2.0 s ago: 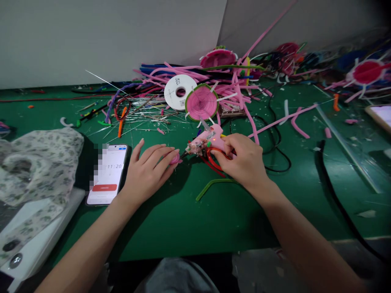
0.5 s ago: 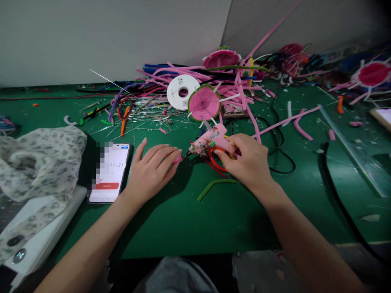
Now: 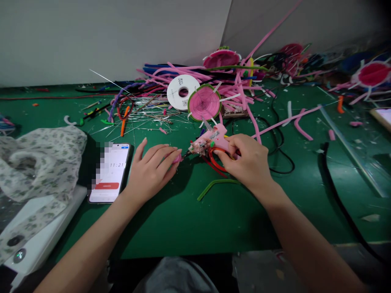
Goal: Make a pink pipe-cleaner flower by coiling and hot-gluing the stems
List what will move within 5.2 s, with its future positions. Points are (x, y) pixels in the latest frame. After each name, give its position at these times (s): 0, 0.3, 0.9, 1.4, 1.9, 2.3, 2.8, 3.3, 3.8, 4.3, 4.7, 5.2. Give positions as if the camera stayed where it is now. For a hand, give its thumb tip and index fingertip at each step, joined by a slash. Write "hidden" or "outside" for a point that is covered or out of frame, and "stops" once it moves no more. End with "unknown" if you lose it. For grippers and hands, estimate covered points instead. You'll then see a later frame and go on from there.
pink hot glue gun: (215, 138) (216, 138) (215, 138) (216, 138) (215, 138) (216, 139) (216, 139) (221, 139) (225, 137) (227, 137) (227, 137) (223, 136)
left hand: (174, 162)/(181, 153) (174, 162)/(181, 153) (175, 162)/(182, 153) (174, 162)/(182, 153) (176, 162)/(181, 153) (174, 161)/(180, 153) (175, 162)/(180, 154) (175, 163)/(181, 157) (170, 163)/(179, 159) (168, 163)/(183, 161) stops
right hand: (220, 150)/(235, 157) (220, 150)/(237, 158) (220, 149)/(237, 158) (221, 149)/(237, 157) (221, 149)/(237, 157) (221, 150)/(238, 157) (220, 150)/(238, 156) (222, 148)/(240, 152) (237, 139)/(234, 139) (239, 153)/(239, 140) (239, 153)/(238, 143) (219, 153)/(219, 154)

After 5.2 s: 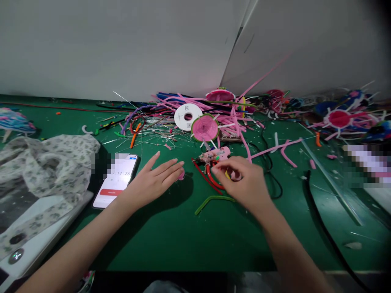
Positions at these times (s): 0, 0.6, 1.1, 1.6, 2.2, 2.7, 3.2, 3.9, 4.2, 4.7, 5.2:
long pink pipe cleaner: hidden hidden hidden hidden hidden (243, 106) (292, 139) (257, 171) (256, 155) (256, 171) (257, 168)
left hand: (171, 178)/(184, 173) (173, 179)/(184, 171) (176, 181)/(183, 172) (178, 178)/(184, 172) stops
right hand: (216, 170)/(216, 172) (187, 182)/(189, 192) (188, 181)/(187, 189) (188, 193)/(195, 204) (240, 125)/(237, 122) (247, 107)/(249, 110) (263, 125)/(246, 122) (190, 172)/(196, 176) stops

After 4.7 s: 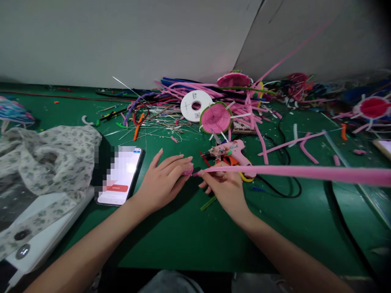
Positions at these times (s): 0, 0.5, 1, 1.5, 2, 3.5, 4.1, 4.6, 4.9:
long pink pipe cleaner: (281, 170) (282, 167) (282, 156) (281, 150) (280, 142) (214, 104) (183, 120) (190, 114) (194, 110)
right hand: (200, 171)/(205, 174) (200, 169)/(205, 173) (200, 169)/(203, 171) (199, 170)/(204, 171) (199, 171)/(205, 171) (198, 138)/(202, 135) (185, 138)/(186, 137) (189, 141)/(192, 135) (192, 141)/(195, 134)

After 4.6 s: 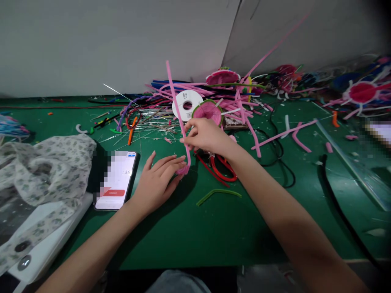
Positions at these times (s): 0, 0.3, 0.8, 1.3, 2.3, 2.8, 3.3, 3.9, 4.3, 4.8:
long pink pipe cleaner: (179, 115) (182, 110) (186, 107) (189, 110) (182, 125) (180, 133) stops
right hand: (181, 141)/(183, 134) (183, 140)/(186, 133) (184, 140)/(187, 134) (187, 141)/(189, 133) (185, 144)/(185, 136) (196, 147)/(199, 151) (191, 178)/(190, 178) stops

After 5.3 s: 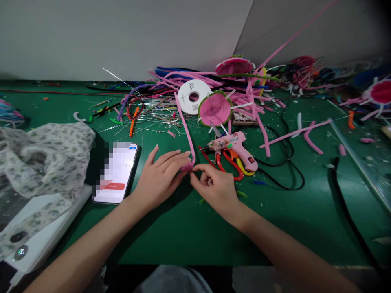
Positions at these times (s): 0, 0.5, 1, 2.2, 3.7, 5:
right hand: (193, 175)/(192, 173) (193, 174)/(192, 173) (193, 174)/(192, 173) (198, 175)/(196, 171) (210, 188)/(211, 190) (209, 188)/(212, 186)

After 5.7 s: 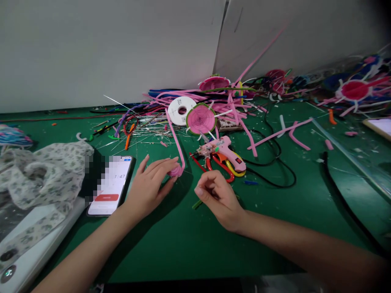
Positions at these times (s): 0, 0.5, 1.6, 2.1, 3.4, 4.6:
right hand: (197, 189)/(201, 188) (199, 191)/(196, 188) (194, 190)/(194, 191) (194, 193)/(196, 193) (199, 197)/(199, 199) (197, 198)/(199, 198)

